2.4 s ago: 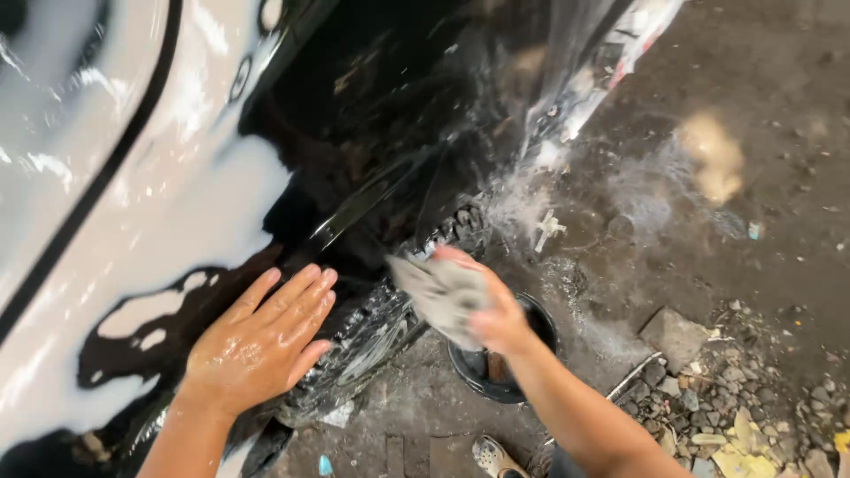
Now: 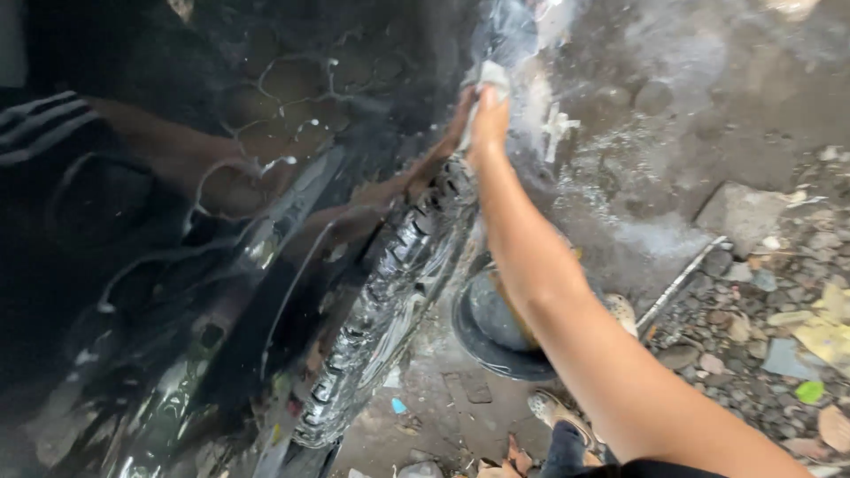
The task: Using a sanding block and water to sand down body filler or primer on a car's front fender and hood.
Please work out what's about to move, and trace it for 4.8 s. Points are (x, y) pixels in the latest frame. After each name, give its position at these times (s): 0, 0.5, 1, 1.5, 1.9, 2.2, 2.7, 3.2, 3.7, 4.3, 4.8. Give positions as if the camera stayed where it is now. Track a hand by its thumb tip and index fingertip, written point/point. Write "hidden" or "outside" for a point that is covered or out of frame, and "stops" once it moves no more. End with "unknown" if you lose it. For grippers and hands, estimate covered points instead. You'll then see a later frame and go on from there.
grey cloth rag: (489, 82) (495, 53) (362, 313) outside (343, 283) outside (535, 363) (580, 369) (478, 422) outside outside
black plastic bucket: (511, 323) (511, 323) (511, 323) (511, 323) (511, 323) (511, 323) (511, 323) (511, 323) outside outside outside
black folded sandpaper: hidden hidden (481, 417) (481, 417) (481, 417) (481, 417) hidden hidden hidden hidden outside
right hand: (485, 90)/(482, 88) (480, 85)/(491, 60) unknown

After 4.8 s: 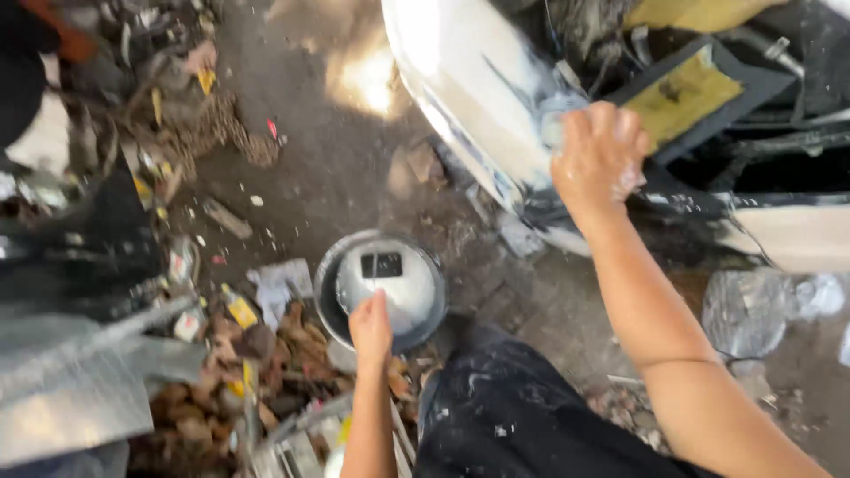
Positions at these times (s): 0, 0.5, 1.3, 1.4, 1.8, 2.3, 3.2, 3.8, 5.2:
grey cloth rag: (564, 122) (557, 120) (689, 183) (707, 192) (783, 228) (686, 256) (459, 197) (361, 171) outside
black plastic bucket: (380, 291) (374, 213) (384, 237) (403, 240) (445, 246) (411, 235) (378, 198) (347, 146) outside
black folded sandpaper: (381, 264) (381, 195) (426, 223) (432, 227) (454, 241) (419, 217) (374, 186) (333, 124) hidden
left hand: (374, 297)/(384, 316) (369, 212)/(369, 233) (391, 245)/(379, 258) (405, 245)/(393, 259) (437, 238)/(417, 252) (403, 226)/(396, 234) (373, 200)/(363, 209) (348, 156)/(341, 170) outside
right hand: (572, 144)/(566, 130) (536, 146)/(538, 135) (384, 231)/(405, 219) (401, 239)/(416, 226) (717, 223)/(764, 248) (685, 250)/(689, 257) (670, 252)/(690, 277) (367, 164)/(375, 170) outside

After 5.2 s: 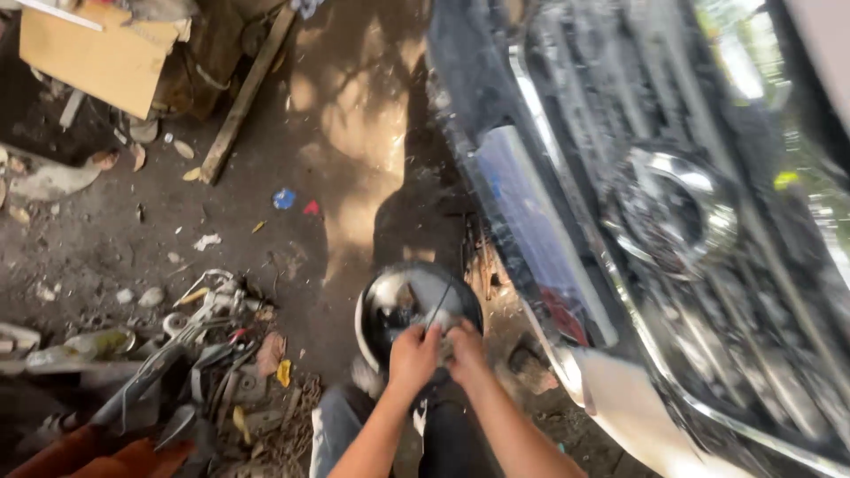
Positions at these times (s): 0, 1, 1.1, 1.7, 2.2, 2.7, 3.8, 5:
grey cloth rag: (452, 335) (385, 182) (382, 182) (358, 202) (342, 170) (342, 170) (342, 170) hidden
black plastic bucket: (418, 319) (378, 189) stops
wooden sanding block: hidden (372, 175) (372, 175) (376, 178) (379, 180) (323, 184) (323, 192) (317, 189)
black folded sandpaper: hidden (359, 178) (359, 178) (352, 185) (371, 162) hidden hidden (348, 185)
left hand: (437, 323)/(429, 337) (357, 196)/(356, 199) (337, 187)/(337, 189) (338, 215)/(338, 218) (345, 187)/(349, 195) (323, 177)/(328, 183) (324, 187)/(323, 188) (319, 185)/(318, 186)
right hand: (448, 331)/(449, 313) (393, 191)/(403, 183) (391, 185)/(401, 177) (361, 194)/(367, 180) (365, 186)/(382, 174) (356, 198)/(351, 187) (365, 182)/(361, 178) (370, 196)/(377, 196)

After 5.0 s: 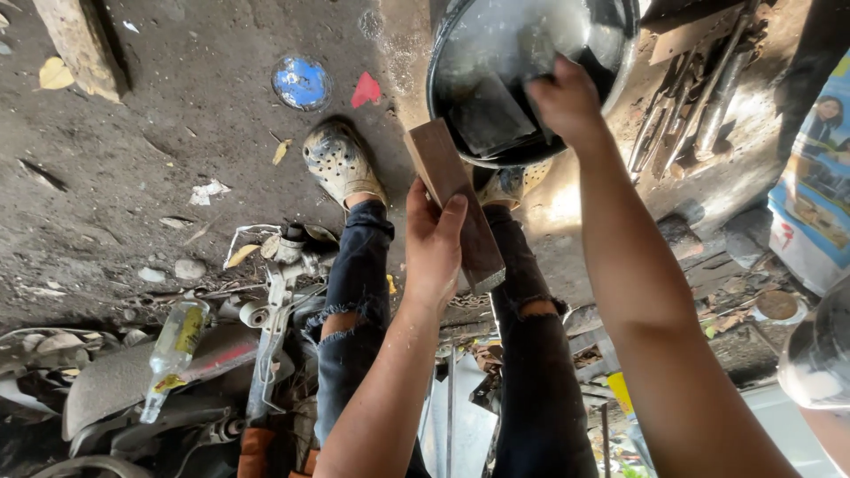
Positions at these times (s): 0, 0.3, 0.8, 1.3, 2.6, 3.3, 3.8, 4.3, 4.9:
wooden sanding block: (454, 206) (470, 207) (485, 183) (480, 175) (475, 127) (499, 236) (465, 170) (451, 188) (460, 192)
grey-green sandpaper sheet: (542, 73) (593, 92) (547, 169) (516, 194) (481, 183) (512, 187) (465, 177) (446, 179) (456, 181)
black folded sandpaper: (489, 117) (489, 117) (489, 117) (489, 117) (489, 117) (489, 117) (489, 117) (500, 106) (549, 129)
left hand: (458, 197)/(439, 167) (476, 201)/(433, 157) (492, 198)/(470, 152) (476, 199)/(485, 172) (460, 207)/(489, 205) (431, 222)/(490, 175) (453, 204)/(445, 149) (456, 177)/(422, 144) (465, 174)/(438, 148)
right hand: (524, 90)/(531, 66) (610, 102)/(608, 80) (570, 201)/(561, 204) (531, 258)/(530, 234) (476, 257)/(483, 225) (562, 182)/(559, 168) (484, 207)/(511, 152) (538, 94)/(542, 72) (593, 122)/(588, 137)

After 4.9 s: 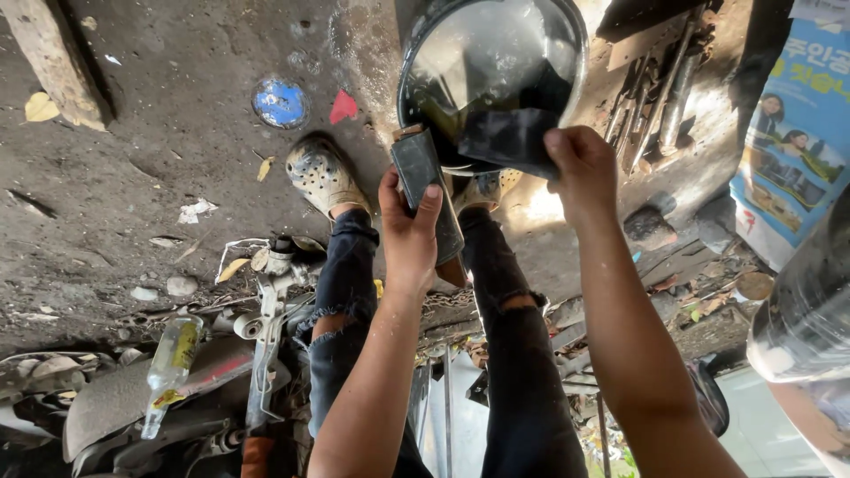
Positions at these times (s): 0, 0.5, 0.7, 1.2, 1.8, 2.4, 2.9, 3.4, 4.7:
grey cloth rag: hidden hidden hidden hidden hidden hidden (436, 94) (465, 120) hidden
wooden sanding block: (430, 204) (446, 211) (445, 212) (461, 216) (451, 210) (410, 210) (415, 215) (404, 204) hidden
grey-green sandpaper sheet: (426, 194) (446, 192) (445, 192) hidden hidden hidden hidden hidden hidden
black folded sandpaper: (511, 141) (510, 247) (507, 245) (467, 205) (448, 206) (407, 198) (411, 203) (399, 192) hidden
yellowish sandpaper piece: (501, 122) (501, 122) (501, 122) (501, 122) (501, 122) (455, 116) (516, 56) (485, 74) hidden
left hand: (433, 188)/(408, 164) (452, 193)/(438, 162) (448, 194)/(436, 164) (439, 198)/(450, 171) (427, 202)/(438, 168) (393, 188)/(390, 168) (401, 192)/(394, 170) (396, 189)/(377, 166) unknown
right hand: (549, 135)/(547, 147) (521, 211)/(511, 201) (528, 205)/(524, 205) (505, 144)/(504, 136) (440, 213)/(486, 148) (438, 90)/(471, 39) (484, 78)/(507, 44) (480, 141)/(476, 118) unknown

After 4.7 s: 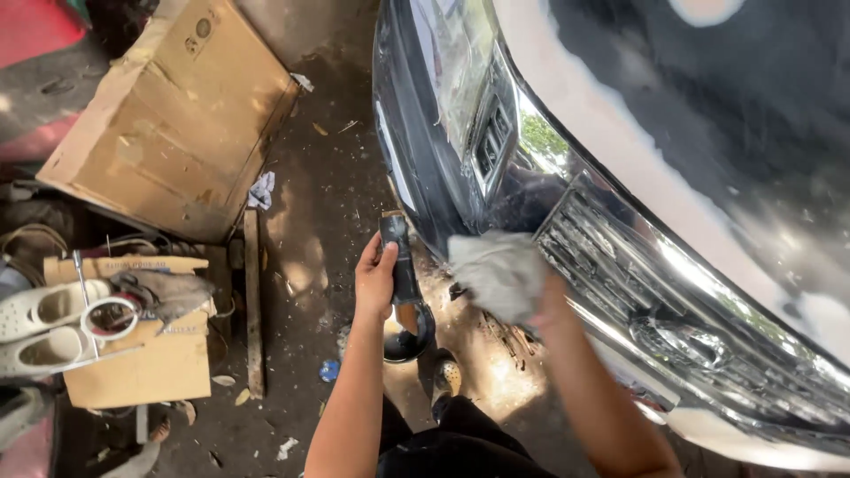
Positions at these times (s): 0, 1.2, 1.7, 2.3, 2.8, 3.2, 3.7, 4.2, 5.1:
grey cloth rag: (498, 272) outside outside outside outside outside outside outside outside
wooden sanding block: (400, 268) outside outside outside outside outside (488, 1) (491, 30) outside
black folded sandpaper: (398, 259) outside outside outside outside outside (488, 4) (491, 34) outside
left hand: (393, 247)/(387, 231) (500, 4)/outside outside outside outside outside outside (498, 9)/outside (497, 1)/outside
right hand: (529, 266)/(512, 237) outside outside outside outside outside outside outside outside

